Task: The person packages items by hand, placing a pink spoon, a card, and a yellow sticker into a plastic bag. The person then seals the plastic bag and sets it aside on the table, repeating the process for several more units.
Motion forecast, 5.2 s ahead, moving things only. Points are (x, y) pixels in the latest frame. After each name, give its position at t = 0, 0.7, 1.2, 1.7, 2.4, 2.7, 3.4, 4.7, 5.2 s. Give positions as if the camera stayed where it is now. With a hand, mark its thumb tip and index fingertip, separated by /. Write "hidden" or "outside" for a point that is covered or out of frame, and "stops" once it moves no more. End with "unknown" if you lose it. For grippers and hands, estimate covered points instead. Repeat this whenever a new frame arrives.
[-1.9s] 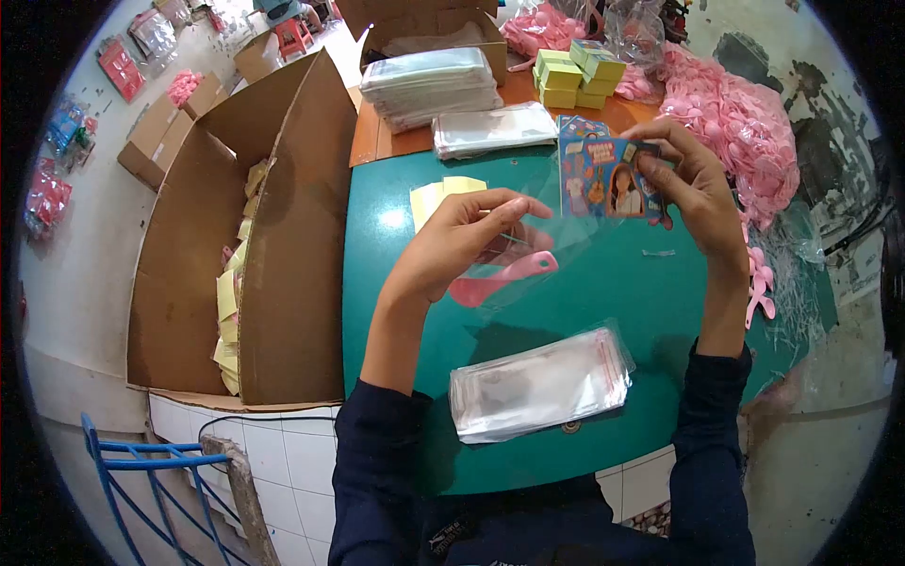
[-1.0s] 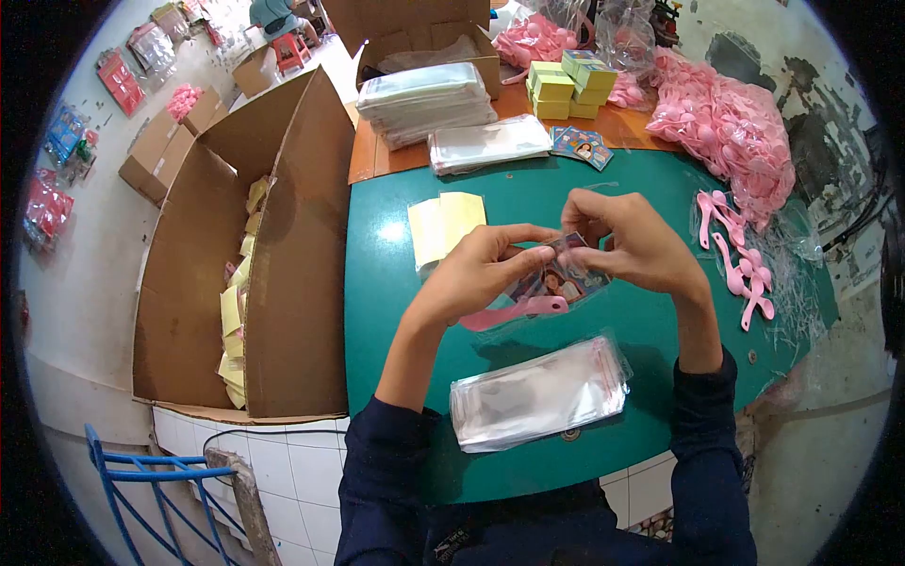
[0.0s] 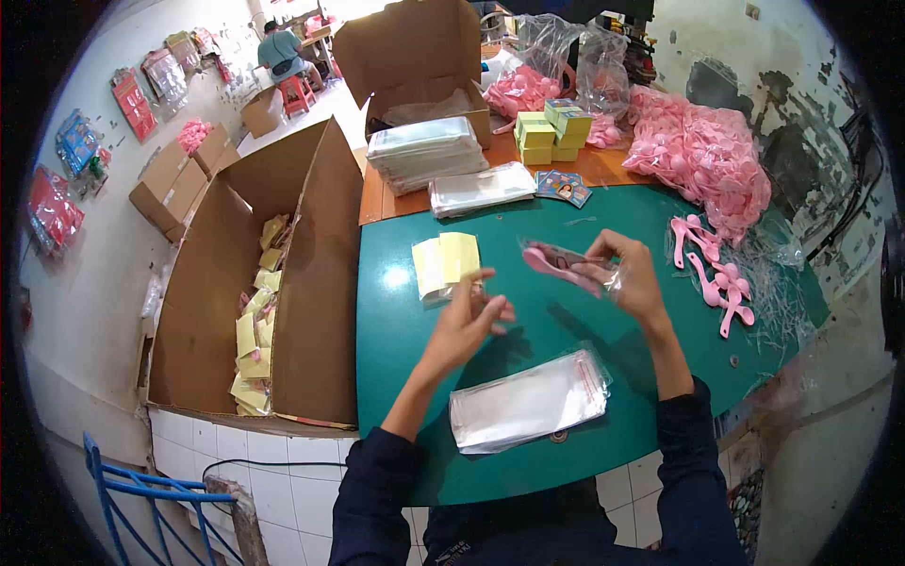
clear plastic bag: (570, 267) (521, 297) (516, 296) (515, 304) (529, 315) (523, 303) (519, 305) (443, 247) (443, 247)
pink plastic spoon: (560, 272) hidden hidden (523, 322) (541, 322) (540, 327) (538, 329) (448, 274) (448, 274)
picture card with yellow back: (563, 259) (520, 283) (517, 283) (516, 286) (523, 294) (522, 297) (516, 299) (444, 242) (444, 242)
clear plastic bag: hidden hidden hidden hidden hidden hidden hidden (550, 393) (540, 345)
pink plastic spoon: hidden hidden hidden hidden hidden hidden (667, 232) (691, 235) (616, 271)
left hand: (502, 300)/(491, 270) (499, 336)/(495, 312) (500, 330)/(495, 306) (501, 332)/(509, 320) (507, 339)/(502, 318) (512, 339)/(507, 334) (510, 334)/(497, 325) (548, 368)/(544, 354) (539, 346)/(536, 323)
right hand: (576, 277)/(586, 264) (521, 363)/(524, 348) (516, 353)/(520, 346) (750, 263)/(756, 257) (552, 331)/(556, 317) (553, 325)/(557, 320) (545, 319)/(546, 311) (691, 236)/(699, 230) (644, 248)/(646, 239)

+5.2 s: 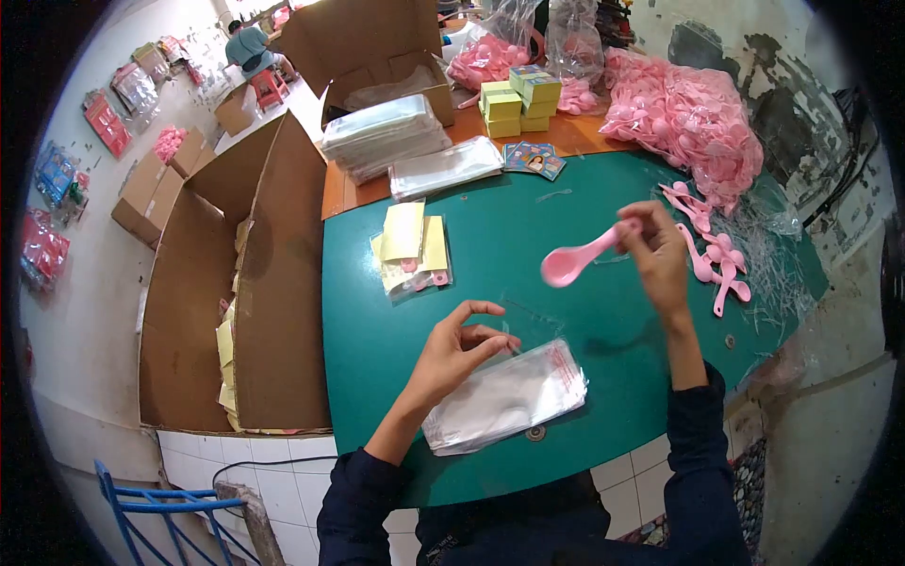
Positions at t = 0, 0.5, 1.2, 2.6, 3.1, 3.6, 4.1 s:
clear plastic bag: (506, 340) (500, 324) (459, 311) (482, 278) (504, 315) (525, 295) (489, 272)
pink plastic spoon: (587, 255) (532, 309) (439, 330) (454, 318) (479, 341) (506, 307) (502, 286)
picture card with yellow back: hidden hidden (544, 157) (516, 266) (519, 293) (512, 286) (478, 253)
left hand: (505, 341)/(501, 315) (505, 332)/(504, 309) (435, 303)/(461, 299) (478, 268)/(489, 271) (498, 301)/(489, 261) (468, 317)/(469, 275) (463, 295)/(468, 271)
right hand: (620, 226)/(623, 215) (551, 279)/(568, 267) (548, 155)/(560, 146) (552, 239)/(529, 224) (523, 296)/(524, 278) (538, 281)/(544, 278) (520, 294)/(516, 261)

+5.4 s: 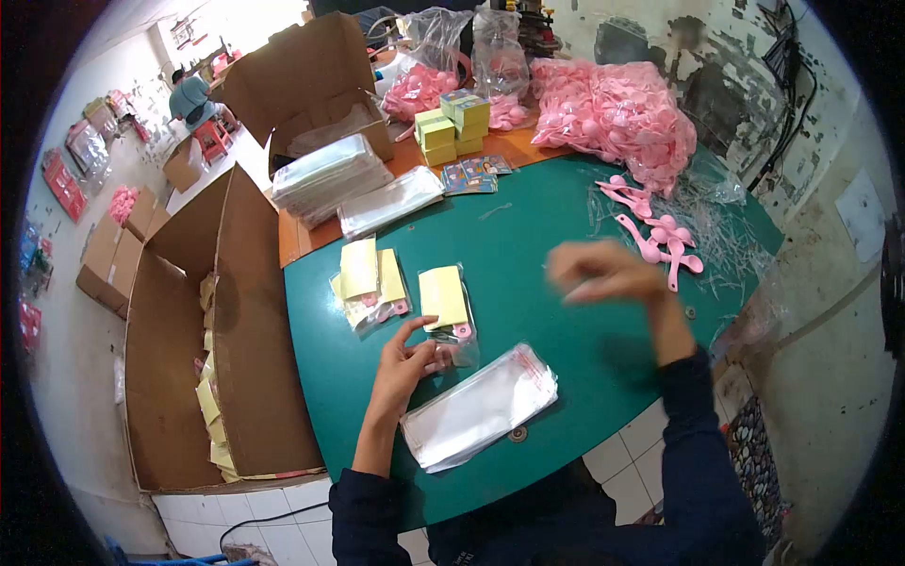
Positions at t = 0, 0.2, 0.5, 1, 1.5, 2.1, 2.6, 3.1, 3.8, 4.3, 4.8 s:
clear plastic bag: (448, 311) (449, 311) (452, 309) (451, 301) (451, 307) (448, 306) (366, 259) stops
pink plastic spoon: (461, 330) (465, 332) (467, 319) (472, 318) (472, 329) (470, 329) (393, 268) stops
picture card with yellow back: (443, 296) (443, 295) (444, 292) (445, 295) (446, 299) (445, 298) (360, 256) stops
clear plastic bag: hidden hidden hidden hidden hidden hidden (493, 398) (488, 387) (495, 350) (457, 353) (467, 337)
pink plastic spoon: hidden hidden hidden hidden hidden hidden hidden (643, 213) (576, 243) (522, 285) (496, 315)
left hand: (434, 340)/(436, 322) (436, 340)/(448, 336) (434, 335)/(449, 332) (440, 337)/(433, 332) (440, 336)/(429, 333) (435, 331)/(422, 304) (485, 368)/(471, 347) (487, 364)/(479, 355) (486, 341)/(480, 347) (474, 330)/(470, 320) (476, 317)/(481, 308)
right hand: (575, 292)/(571, 283) (698, 199)/(702, 192) (505, 334)/(496, 287) (476, 324)/(480, 314) (472, 313)/(481, 314) (479, 313)/(475, 295) (646, 239)/(648, 232) (636, 224)/(638, 219) (590, 216)/(594, 189) (541, 258)/(539, 236) (512, 292)/(510, 266)

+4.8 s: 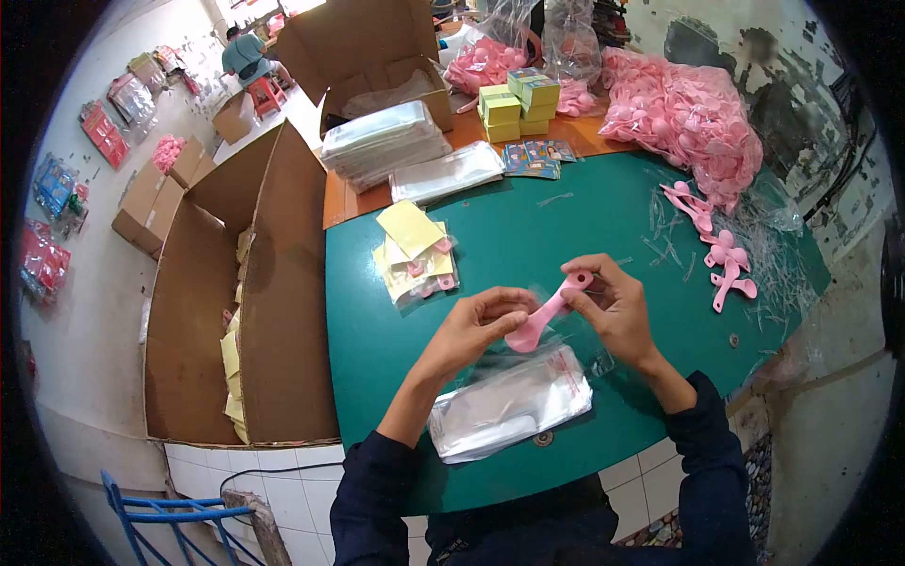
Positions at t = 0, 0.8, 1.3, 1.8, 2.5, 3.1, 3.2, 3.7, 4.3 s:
clear plastic bag: (512, 333) (450, 257) (465, 288) (480, 277) (490, 308) (488, 308) (493, 314) (530, 303) (533, 251)
pink plastic spoon: (546, 314) (447, 290) (466, 300) (464, 305) (464, 327) (483, 325) (485, 331) (518, 311) (529, 252)
picture card with yellow back: hidden (551, 150) (522, 228) (527, 246) (521, 296) (504, 293) (512, 289) (524, 294) (523, 240)
left hand: (525, 312)/(530, 302) (434, 225)/(454, 235) (470, 238)/(482, 244) (472, 240)/(484, 246) (499, 268)/(508, 258) (500, 271)/(488, 247) (500, 284)/(491, 255) (489, 311)/(498, 279) (473, 289)/(470, 264)
right hand: (567, 292)/(569, 265) (560, 154)/(561, 140) (544, 215)/(527, 194) (546, 222)/(531, 200) (530, 268)/(532, 248) (519, 295)/(520, 275) (524, 281)/(530, 267) (561, 279)/(553, 270) (549, 259)/(550, 245)

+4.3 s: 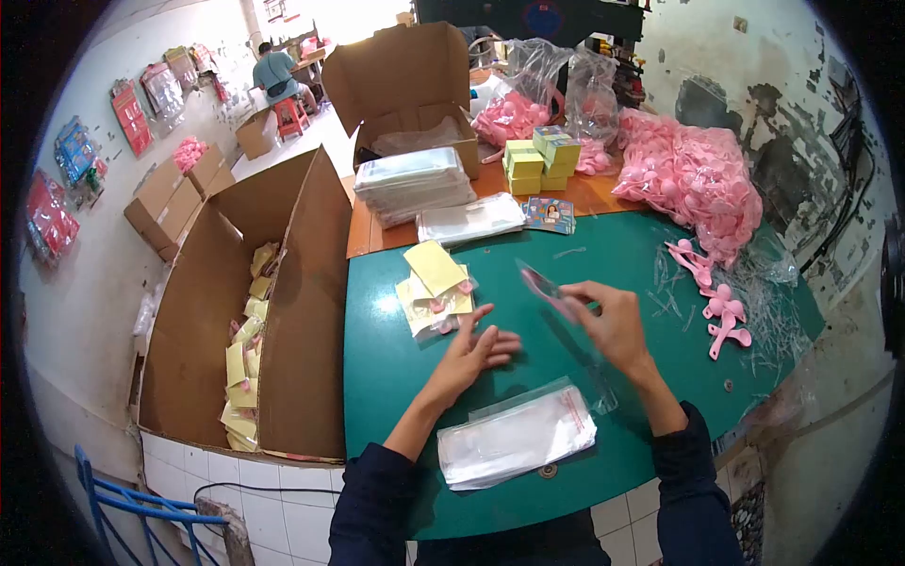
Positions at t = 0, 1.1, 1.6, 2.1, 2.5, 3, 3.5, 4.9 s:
clear plastic bag: (554, 296) (513, 328) (511, 337) (521, 340) (516, 327) (515, 330) (512, 333) (484, 280)
pink plastic spoon: (549, 297) hidden (526, 354) (534, 346) (535, 352) (534, 360) (531, 362) (504, 302)
picture card with yellow back: (544, 286) (511, 318) (510, 319) (515, 317) (514, 320) (514, 324) (511, 326) (481, 275)
left hand: (495, 328)/(490, 306) (502, 368)/(501, 334) (499, 361)/(513, 360) (502, 362)/(507, 354) (507, 361)/(499, 359) (501, 355)/(489, 352) (499, 354)/(496, 341) (525, 390)/(523, 380)
right hand: (566, 304)/(567, 292) (512, 399)/(514, 387) (654, 285)/(666, 254) (542, 357)/(544, 344) (544, 351)/(545, 350) (538, 351)/(549, 345) (537, 356)/(532, 332) (637, 251)/(641, 240)

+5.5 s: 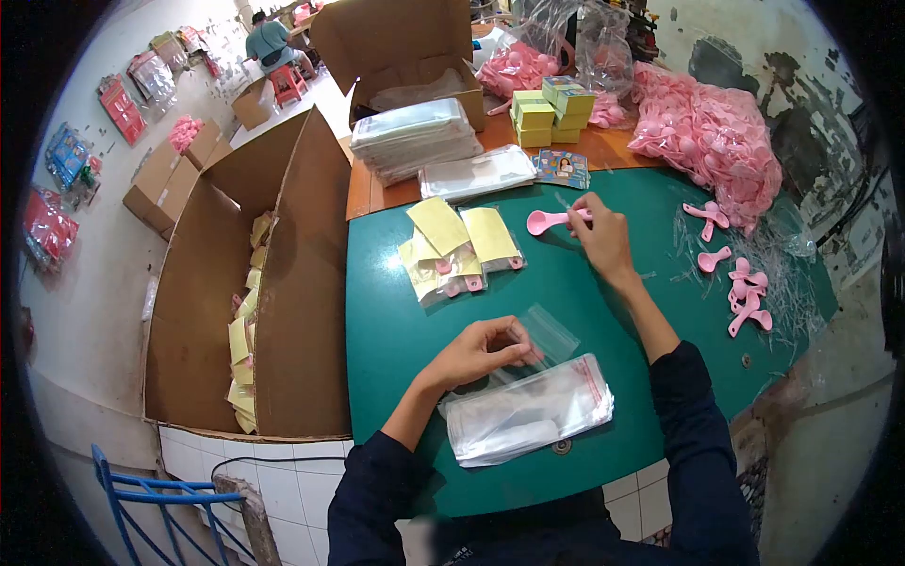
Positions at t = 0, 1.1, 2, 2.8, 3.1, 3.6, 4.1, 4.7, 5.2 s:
clear plastic bag: (523, 347) (510, 353) (594, 308) (611, 274) (593, 280) (575, 276) (465, 244) (492, 276) (526, 318)
pink plastic spoon: (557, 219) (554, 299) (622, 300) (593, 318) (579, 322) (563, 323) (459, 265) (474, 297) (508, 330)
picture card with yellow back: hidden hidden hidden hidden hidden hidden (568, 167) (566, 186) (555, 295)
left hand: (528, 349)/(529, 348) (519, 328)/(522, 312) (597, 314)/(607, 295) (602, 248)/(633, 273) (573, 246)/(607, 270) (550, 240)/(588, 267) (418, 203)/(470, 202) (489, 231)/(518, 248) (551, 280)/(550, 257)
right hand: (574, 211)/(577, 209) (578, 267)/(580, 259) (656, 254)/(635, 238) (670, 244)/(644, 229) (620, 290)/(603, 250) (650, 263)/(648, 252) (576, 163)/(593, 167) (593, 178)/(585, 171) (570, 290)/(578, 274)

